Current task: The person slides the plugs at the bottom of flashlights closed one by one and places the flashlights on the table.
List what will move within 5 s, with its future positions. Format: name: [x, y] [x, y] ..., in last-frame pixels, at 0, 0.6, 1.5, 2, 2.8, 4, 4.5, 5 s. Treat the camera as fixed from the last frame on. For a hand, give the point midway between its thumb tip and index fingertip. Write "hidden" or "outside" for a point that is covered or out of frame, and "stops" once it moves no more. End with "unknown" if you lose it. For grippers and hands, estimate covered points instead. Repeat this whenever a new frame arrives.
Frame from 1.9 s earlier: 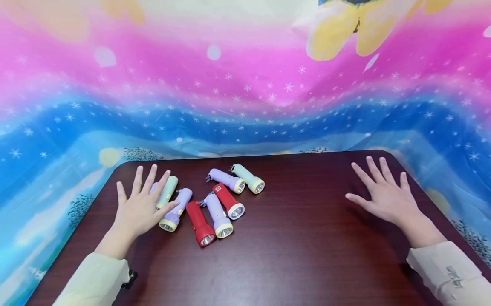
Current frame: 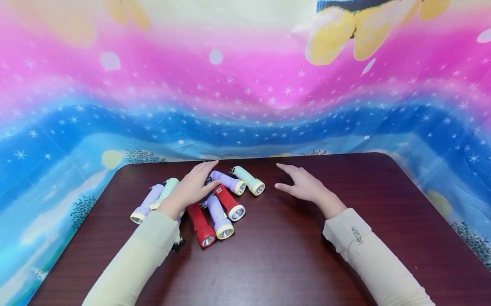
pale green flashlight: [248, 180] [248, 180] [248, 180] [248, 181] [253, 181] [264, 182] [268, 186] [271, 191]
left hand: [221, 173] [233, 166] [238, 167] [240, 168] [245, 166] [255, 165] [259, 168] [265, 172]
right hand: [279, 175] [259, 175] [251, 177] [251, 178] [254, 179] [264, 177] [268, 179] [270, 184]

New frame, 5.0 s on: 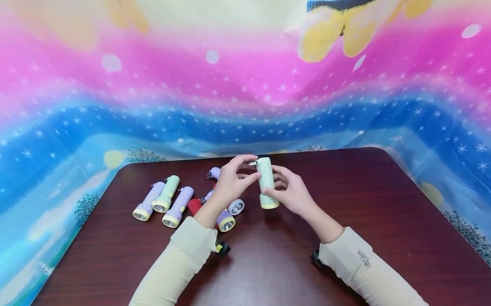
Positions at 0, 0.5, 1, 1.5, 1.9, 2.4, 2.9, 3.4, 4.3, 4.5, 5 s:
pale green flashlight: [267, 183] [265, 183] [265, 184] [263, 183] [263, 183] [264, 182] [263, 182] [262, 183] [270, 181] [274, 181] [284, 182]
left hand: [262, 166] [260, 166] [260, 166] [257, 166] [258, 166] [259, 166] [259, 166] [260, 166] [266, 164] [269, 165] [280, 165]
right hand: [267, 178] [266, 178] [265, 179] [263, 178] [263, 178] [263, 178] [262, 178] [262, 179] [270, 178] [274, 178] [286, 176]

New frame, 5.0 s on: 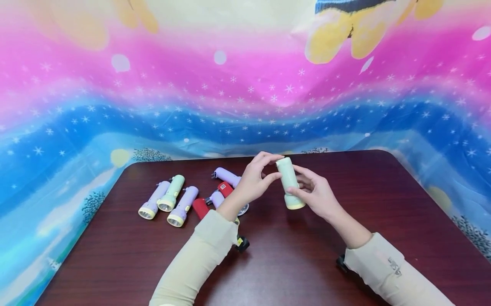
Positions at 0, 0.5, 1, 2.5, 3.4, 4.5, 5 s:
pale green flashlight: [290, 183] [303, 186] [315, 189] [337, 199] [341, 206] stops
left hand: [286, 166] [299, 169] [310, 173] [331, 187] [332, 194] [327, 191] [311, 175]
right hand: [291, 177] [305, 180] [317, 182] [338, 195] stops

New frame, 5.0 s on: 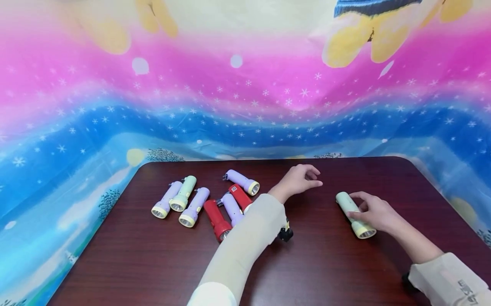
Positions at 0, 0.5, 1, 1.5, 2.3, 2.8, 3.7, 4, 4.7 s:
left hand: [324, 180] [303, 173] [285, 168] [269, 167] [242, 165] [237, 167] [238, 175] [237, 179] [237, 179]

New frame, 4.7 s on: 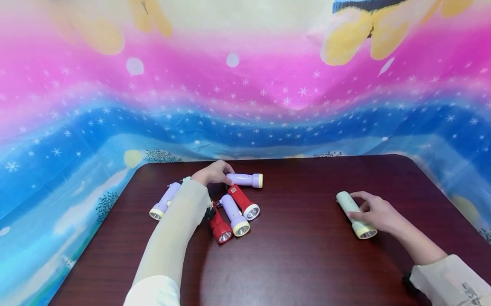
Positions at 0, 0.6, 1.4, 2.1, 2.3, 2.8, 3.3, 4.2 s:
lavender flashlight: [245, 180] [245, 178] [248, 180] [269, 197] [274, 203] [285, 211] [292, 213] [291, 198]
left hand: [236, 180] [237, 175] [241, 173] [261, 187] [266, 191] [277, 197] [286, 199] [285, 176]
right hand: [353, 206] [353, 206] [357, 201] [340, 188] [331, 188] [305, 199] [291, 208] [291, 191]

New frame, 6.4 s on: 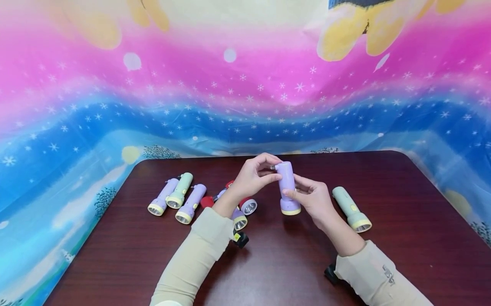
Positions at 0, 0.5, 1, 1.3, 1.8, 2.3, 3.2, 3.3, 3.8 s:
left hand: [284, 171] [284, 172] [284, 172] [284, 171] [285, 172] [285, 167] [283, 170] [283, 170] [293, 176]

